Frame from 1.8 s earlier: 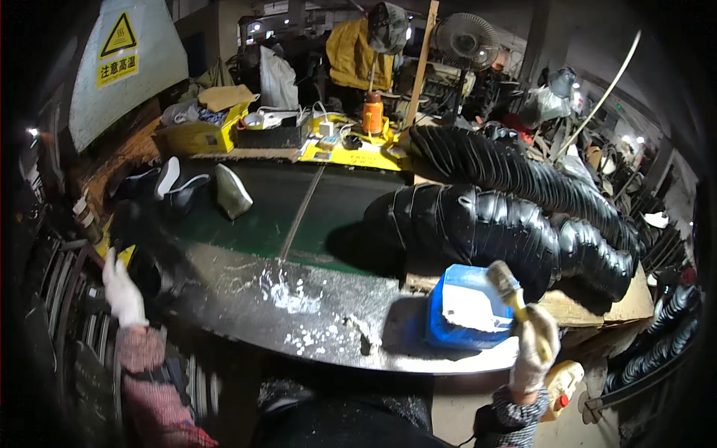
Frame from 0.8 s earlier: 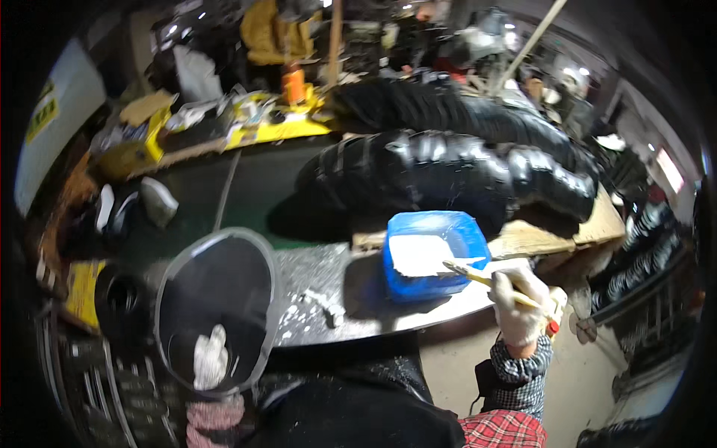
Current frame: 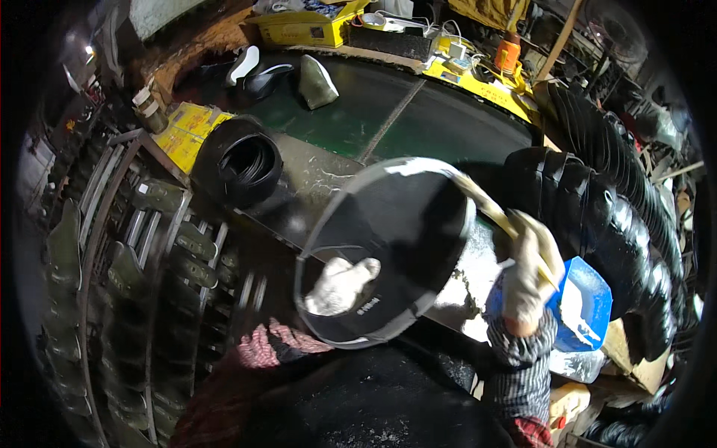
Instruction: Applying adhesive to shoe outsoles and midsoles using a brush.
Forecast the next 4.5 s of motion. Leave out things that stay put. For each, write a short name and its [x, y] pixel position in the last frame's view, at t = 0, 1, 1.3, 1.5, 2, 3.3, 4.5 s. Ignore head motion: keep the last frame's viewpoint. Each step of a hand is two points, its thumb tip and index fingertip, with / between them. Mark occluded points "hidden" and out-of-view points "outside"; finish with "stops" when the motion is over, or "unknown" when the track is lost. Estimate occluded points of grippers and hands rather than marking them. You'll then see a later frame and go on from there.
wooden-handled glue brush: [495, 213] [569, 274] [462, 334] [477, 308] [459, 303] [594, 309] [399, 275]
black shoe upper: [387, 252] [400, 271] [374, 236] [363, 149] [283, 94] stops
olive shoe with white sole: hidden hidden hidden hidden hidden [359, 263] [363, 295]
left hand: [374, 267]/[383, 277] [392, 296]/[403, 297] [367, 254]/[377, 237] [372, 191]/[369, 176] [182, 208]/[162, 205] [287, 285]/[333, 272] [315, 308]/[353, 314]
right hand: [518, 228]/[511, 217] [571, 308]/[574, 291] [485, 347]/[481, 337] [501, 326]/[496, 316] [480, 318]/[476, 305] [606, 297]/[604, 304] [420, 274]/[422, 272]

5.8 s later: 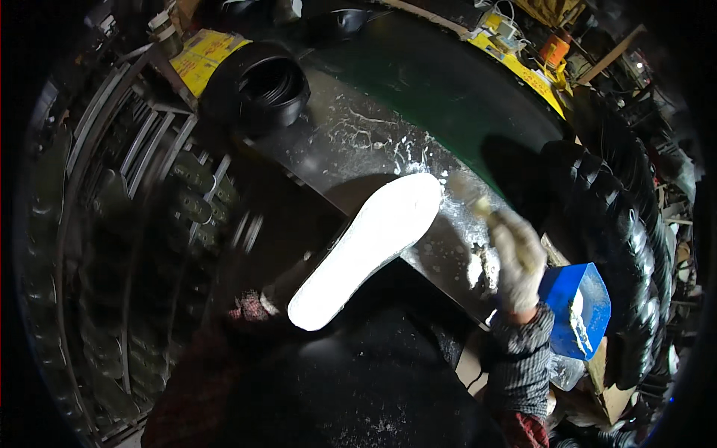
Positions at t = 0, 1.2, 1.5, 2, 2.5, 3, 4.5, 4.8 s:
wooden-handled glue brush: [484, 208] [425, 268] [450, 289] [592, 324] [557, 313] [540, 246] [471, 315] [487, 292]
olive shoe with white sole: [364, 249] [421, 45] stops
black shoe upper: hidden [263, 85] [253, 42] [402, 210] [418, 261] [407, 236] [383, 186] [402, 73]
left hand: [308, 251]/[343, 262] [265, 71]/[242, 51] [212, 51]/[205, 40] [367, 221]/[367, 223] [414, 265]/[408, 271] [397, 255]/[403, 262] [361, 209]/[370, 190] [403, 120]/[395, 121]
right hand: [497, 241]/[498, 224] [436, 301]/[435, 278] [466, 313]/[470, 295] [607, 321]/[601, 324] [552, 341]/[565, 329] [543, 274]/[543, 259] [503, 326]/[501, 322] [505, 311]/[501, 304]

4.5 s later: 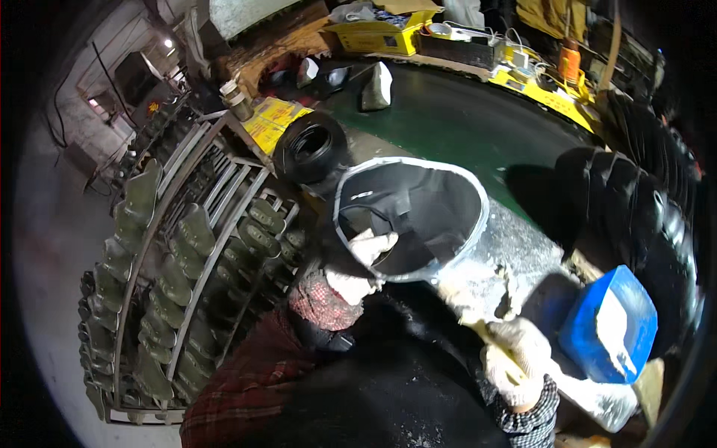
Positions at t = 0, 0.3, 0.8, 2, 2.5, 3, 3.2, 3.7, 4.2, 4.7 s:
wooden-handled glue brush: [475, 324] [507, 311] [504, 281] [649, 331] [587, 338] [435, 303] [469, 214] [405, 342] [508, 251] [454, 225]
black shoe upper: [410, 220] [427, 125] [386, 96] stops
olive shoe with white sole: hidden hidden [158, 239] [349, 260] [403, 281] [397, 271] [408, 277] [402, 276] [393, 280] [394, 280]
left hand: [392, 239]/[401, 225] [433, 166]/[429, 168] [172, 245]/[176, 241] [295, 276]/[360, 266] [355, 273]/[396, 309] [357, 273]/[398, 296] [369, 275]/[401, 288] [374, 267]/[409, 282] [364, 272]/[393, 285] [365, 275]/[392, 281]
right hand: [510, 336]/[508, 332] [526, 330]/[523, 324] [514, 298]/[512, 283] [665, 329]/[658, 335] [604, 362]/[600, 354] [480, 271]/[478, 273] [477, 218]/[479, 225] [442, 338]/[446, 333] [517, 270]/[517, 259] [468, 251]/[458, 234]

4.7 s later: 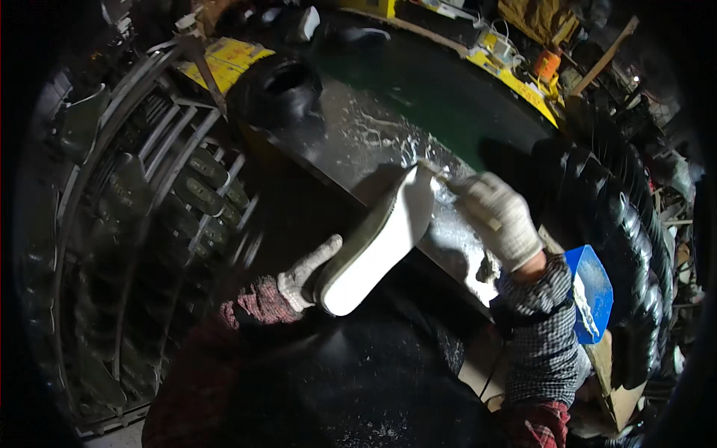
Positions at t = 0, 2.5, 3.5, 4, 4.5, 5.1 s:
wooden-handled glue brush: [457, 186] [483, 268] [567, 248] [502, 266] [490, 277] [460, 281]
olive shoe with white sole: [376, 241] [318, 27] stops
black shoe upper: hidden [382, 203] [410, 192] [389, 160] [375, 49] [375, 49]
olive shoe with white sole: [81, 125] [81, 125] [81, 125] [81, 125] [81, 125] [85, 104]
left hand: [336, 235]/[364, 242] [381, 220]/[396, 207] [402, 201]/[404, 212] [388, 160]/[398, 164] [355, 103]/[364, 95] [56, 124]/[69, 110]
right hand: [468, 214]/[461, 195] [514, 274]/[508, 264] [573, 282]/[574, 266] [518, 281]/[514, 277] [507, 291]/[504, 277] [474, 289]/[475, 277]

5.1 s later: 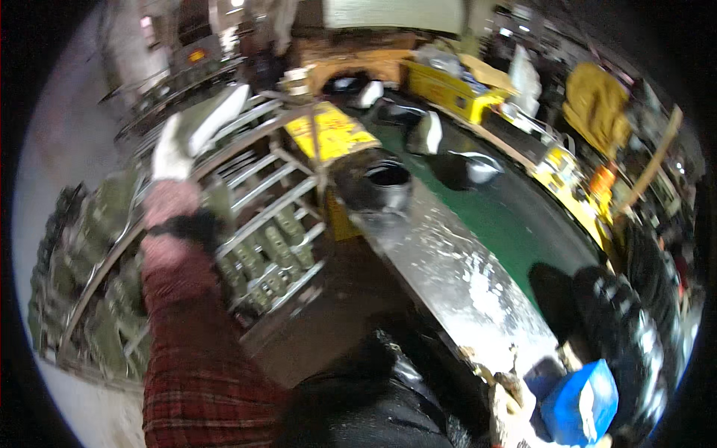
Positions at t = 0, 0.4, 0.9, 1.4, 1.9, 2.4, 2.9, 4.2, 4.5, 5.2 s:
wooden-handled glue brush: [488, 379] [613, 408] [590, 412] [476, 366] [477, 346] [478, 357] [536, 323] [613, 392] [601, 412] [535, 334]
olive shoe with white sole: [211, 120] [409, 266] [418, 321] [423, 341] [444, 335] [437, 336] [428, 341] [444, 148] stops
black shoe upper: hidden hidden hidden hidden hidden hidden hidden [337, 122] [469, 255] [473, 318]
left hand: [176, 118]/[191, 113] [362, 263]/[401, 282] [401, 324]/[421, 363] [393, 324]/[420, 356] [409, 319]/[436, 350] [398, 318]/[425, 343] [398, 327]/[419, 343] [322, 130]/[330, 123] [435, 251]/[435, 251] [433, 332]/[442, 329]
right hand: [499, 387]/[502, 378] [626, 412]/[620, 412] [606, 427]/[604, 422] [500, 378]/[504, 372] [505, 351]/[495, 353] [497, 370]/[499, 362] [543, 345]/[547, 333] [592, 415]/[606, 404] [610, 405]/[608, 409] [539, 355]/[538, 349]

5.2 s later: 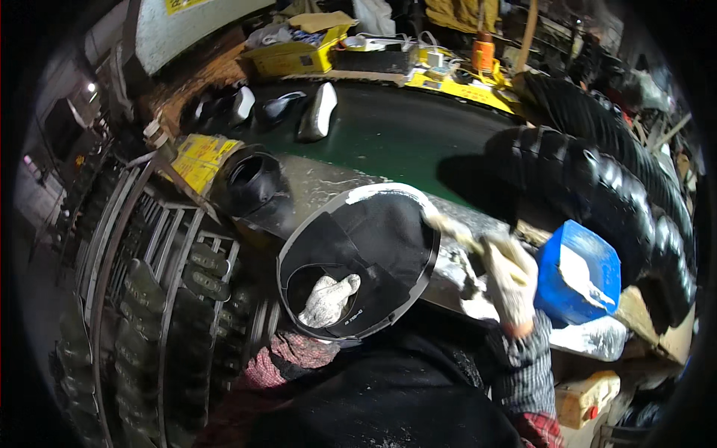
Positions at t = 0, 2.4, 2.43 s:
wooden-handled glue brush: [465, 237] [452, 279] [447, 276]
black shoe upper: [358, 262] [316, 115] [316, 115]
left hand: [360, 287]/[369, 280] [215, 241]/[214, 228] [171, 263]/[169, 256]
right hand: [483, 257]/[480, 250] [475, 295]/[472, 272] [468, 296]/[465, 270]

